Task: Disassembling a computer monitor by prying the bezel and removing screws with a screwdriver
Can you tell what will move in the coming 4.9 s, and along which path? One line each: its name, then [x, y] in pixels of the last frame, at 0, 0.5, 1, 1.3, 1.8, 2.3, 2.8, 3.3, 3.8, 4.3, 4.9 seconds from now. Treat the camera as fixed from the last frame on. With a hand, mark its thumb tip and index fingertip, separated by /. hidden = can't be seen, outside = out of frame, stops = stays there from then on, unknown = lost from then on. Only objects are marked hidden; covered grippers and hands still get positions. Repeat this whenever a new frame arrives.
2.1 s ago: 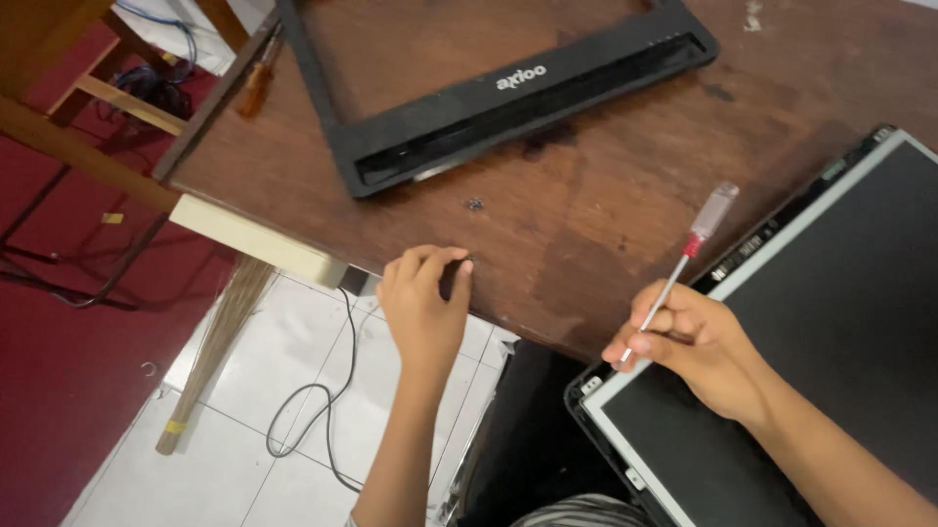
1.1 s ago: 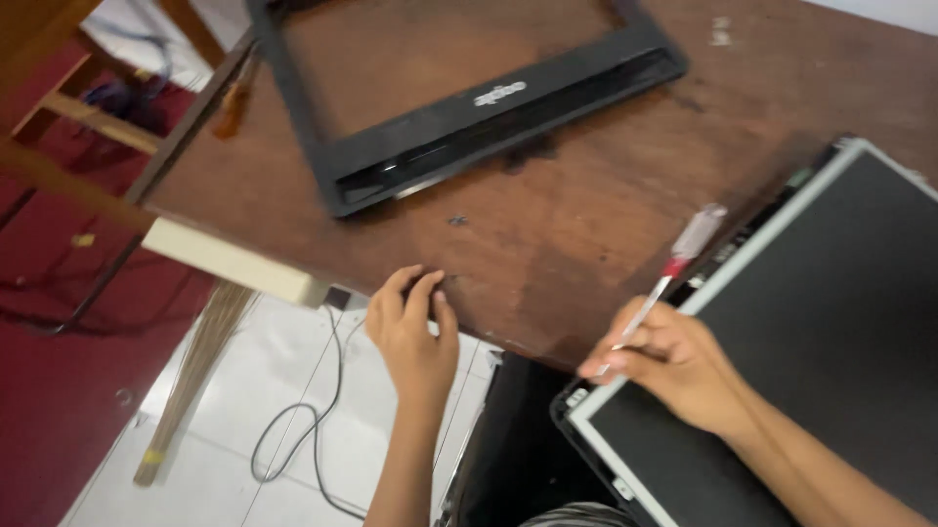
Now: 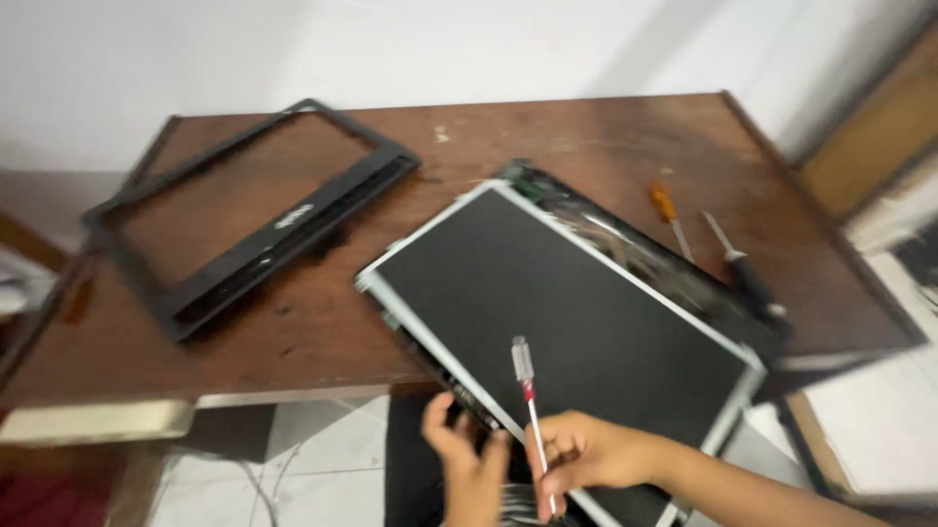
screwdriver with clear and red handle: [532, 410] [647, 376] outside [520, 300] [375, 376] [381, 371] [356, 392] [337, 379] [344, 374] [343, 389] [341, 385]
LCD panel in black casing: [572, 344] [545, 337] [556, 340] [548, 335] [536, 318] stops
left hand: [494, 428]/[444, 395] [402, 414]/[385, 401] [413, 414]/[398, 391] [439, 449]/[419, 421] [355, 438]/[296, 416] [352, 426]/[315, 388] [295, 388]/[301, 340] [340, 366]/[320, 366] [333, 376]/[328, 363] [356, 379]/[332, 370] [351, 386]/[354, 380]
right hand: [542, 486]/[540, 472] [637, 440]/[639, 434] [836, 356]/[848, 361] [488, 357]/[490, 357] [359, 411]/[366, 412] [358, 404]/[362, 406] [387, 393]/[364, 411] [360, 392]/[361, 408] [358, 412]/[358, 405] [349, 405]/[359, 408] [350, 412]/[352, 407]

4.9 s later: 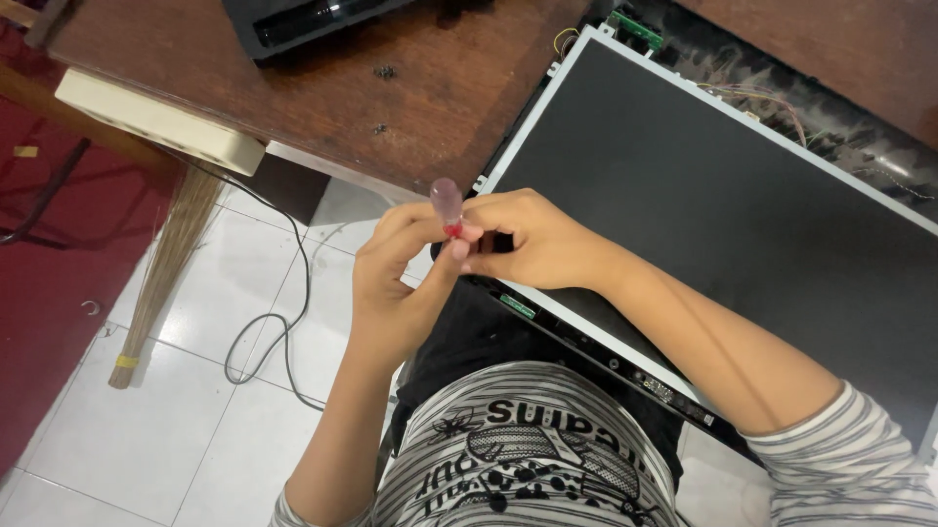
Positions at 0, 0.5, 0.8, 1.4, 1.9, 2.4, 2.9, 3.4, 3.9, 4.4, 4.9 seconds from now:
screwdriver with clear and red handle: [453, 231] [464, 229] [459, 240] [455, 252] [448, 246] [453, 248] [451, 249] [451, 237] [462, 200] [474, 187] [494, 173]
left hand: [469, 241]/[474, 235] [465, 241]/[466, 236] [472, 249]/[454, 241] [480, 256]/[460, 251] [471, 253]/[456, 245] [472, 259]/[468, 251] [468, 259]/[467, 260] [445, 249]/[444, 227] [420, 269]/[432, 251] [465, 283]/[444, 262] [466, 271]/[448, 269]

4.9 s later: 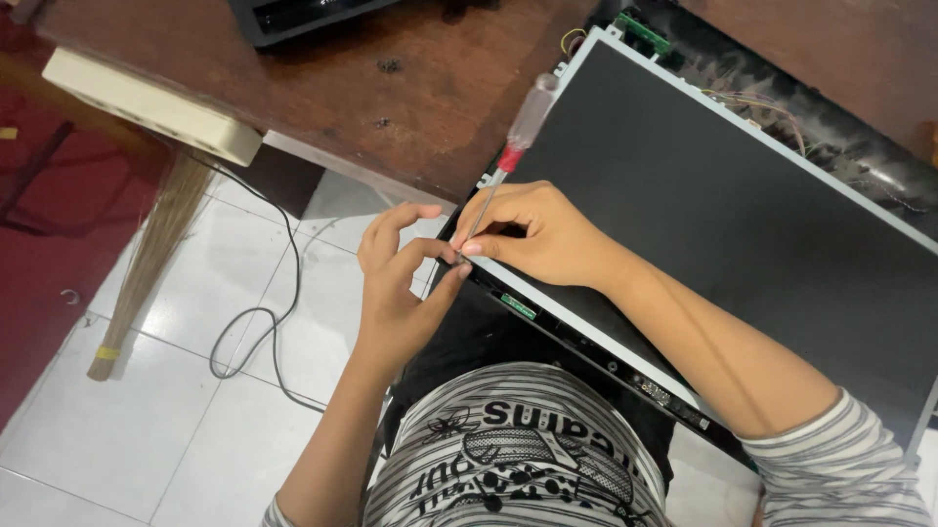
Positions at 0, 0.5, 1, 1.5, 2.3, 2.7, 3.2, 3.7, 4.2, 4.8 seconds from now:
screwdriver with clear and red handle: [504, 168] [545, 152] [542, 179] [539, 194] [602, 161] [577, 177] [567, 216] [538, 224] [512, 232] [489, 256]
LCD panel in black casing: [718, 246] [718, 246] [718, 246] [718, 246] [718, 246] [701, 271] [716, 269] stops
tiny dark screw: [460, 261] [444, 227] [366, 119] [378, 131] hidden hidden hidden hidden hidden hidden
left hand: [471, 268]/[452, 264] [441, 229]/[432, 228] [373, 127]/[363, 120] [370, 139]/[378, 133] [385, 182]/[393, 163] [473, 280]/[471, 232] [467, 281]/[464, 231] [550, 209]/[579, 129] [563, 233]/[530, 209] [519, 267]/[499, 240]
right hand: [456, 250]/[459, 251] [467, 233]/[460, 230] [468, 246]/[467, 244] [464, 258]/[461, 264] [506, 202]/[499, 220] [503, 218]/[496, 234] [499, 251]/[498, 266] [513, 249]/[515, 272] [505, 252]/[482, 267] [483, 273]/[490, 265]

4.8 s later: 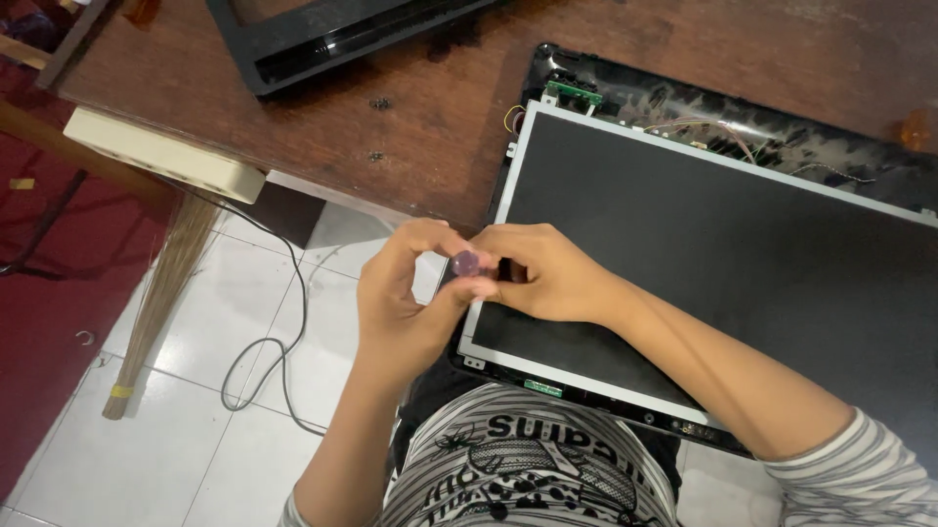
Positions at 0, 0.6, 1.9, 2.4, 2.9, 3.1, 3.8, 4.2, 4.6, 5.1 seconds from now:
screwdriver with clear and red handle: [467, 268] [486, 257] [495, 243] [485, 248] [481, 259] [484, 253] [480, 244] [491, 240] [502, 215] [529, 164]
left hand: [492, 276]/[473, 252] [499, 262]/[486, 240] [491, 262]/[491, 251] [492, 265]/[483, 249] [494, 269]/[472, 260] [484, 265]/[483, 257] [483, 262]/[479, 257] [481, 262]/[480, 246] [437, 265]/[450, 249] [478, 289]/[473, 266]
right hand: [465, 286]/[472, 277] [472, 273]/[478, 276] [477, 268]/[476, 273] [473, 266]/[470, 269] [472, 275]/[475, 270] [472, 270]/[472, 273] [476, 274]/[480, 271] [473, 272]/[471, 273] [473, 258]/[469, 274] [488, 250]/[481, 256]

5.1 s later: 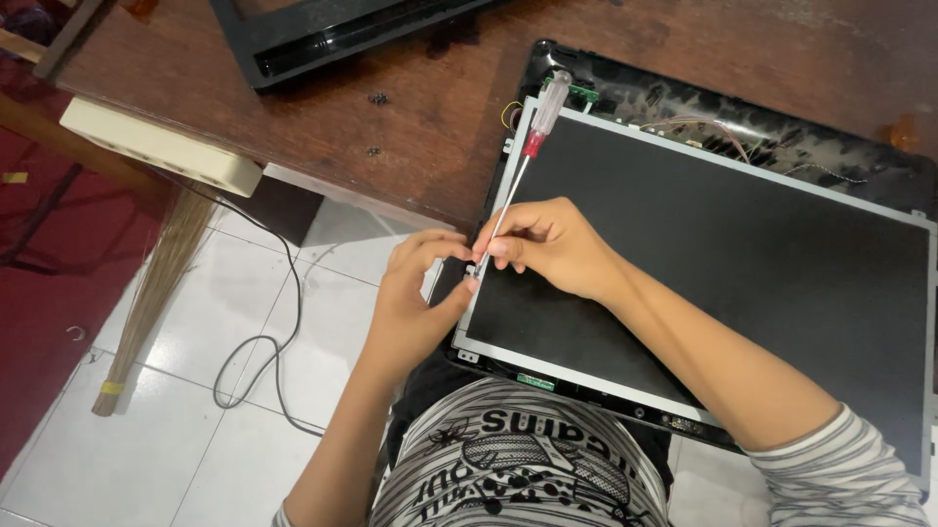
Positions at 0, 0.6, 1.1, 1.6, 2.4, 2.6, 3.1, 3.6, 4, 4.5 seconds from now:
screwdriver with clear and red handle: [526, 160] [531, 158] [538, 169] [536, 175] [545, 175] [564, 164] [640, 118] [566, 220] [538, 242] [516, 255]
LCD panel in black casing: [695, 263] [695, 263] [695, 263] [695, 263] [695, 263] [680, 270] [709, 292] [703, 277] stops
tiny dark screw: [472, 271] [481, 266] [362, 156] [360, 154] [362, 154] hidden hidden hidden hidden hidden
left hand: [474, 284]/[469, 261] [485, 268]/[476, 266] [358, 165]/[361, 159] [346, 172]/[353, 151] [344, 182]/[345, 163] [464, 245]/[468, 225] [499, 348]/[514, 373] [503, 342]/[510, 346] [522, 237]/[560, 190] [559, 256]/[538, 228]
right hand: [485, 245]/[477, 250] [489, 241]/[483, 241] [490, 248]/[483, 257] [488, 253]/[479, 264] [495, 253]/[487, 260] [498, 239]/[493, 242] [564, 172]/[564, 172] [517, 263]/[514, 274] [535, 267]/[533, 286] [523, 269]/[506, 283]

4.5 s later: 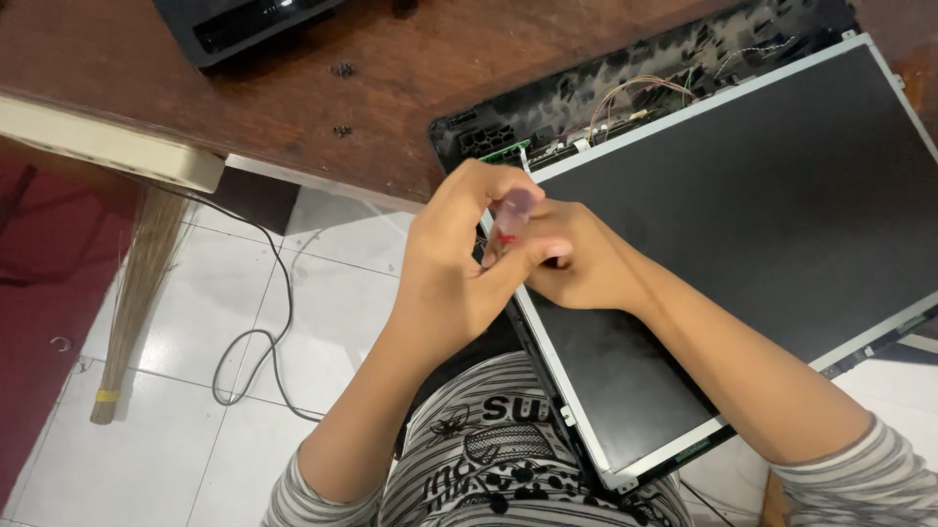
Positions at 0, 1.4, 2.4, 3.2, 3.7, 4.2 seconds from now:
screwdriver with clear and red handle: [507, 237] [530, 243] [522, 237] [525, 234] [539, 187] [562, 158]
left hand: [556, 238]/[530, 207] [533, 250]/[509, 255] [521, 249]/[517, 252] [528, 250]/[513, 242] [486, 275]/[485, 248] [502, 264]/[493, 259]
right hand: [516, 250]/[498, 267] [499, 260]/[507, 258] [499, 253]/[508, 255] [492, 256]/[496, 255] [503, 241]/[499, 255] [505, 236]/[509, 243]

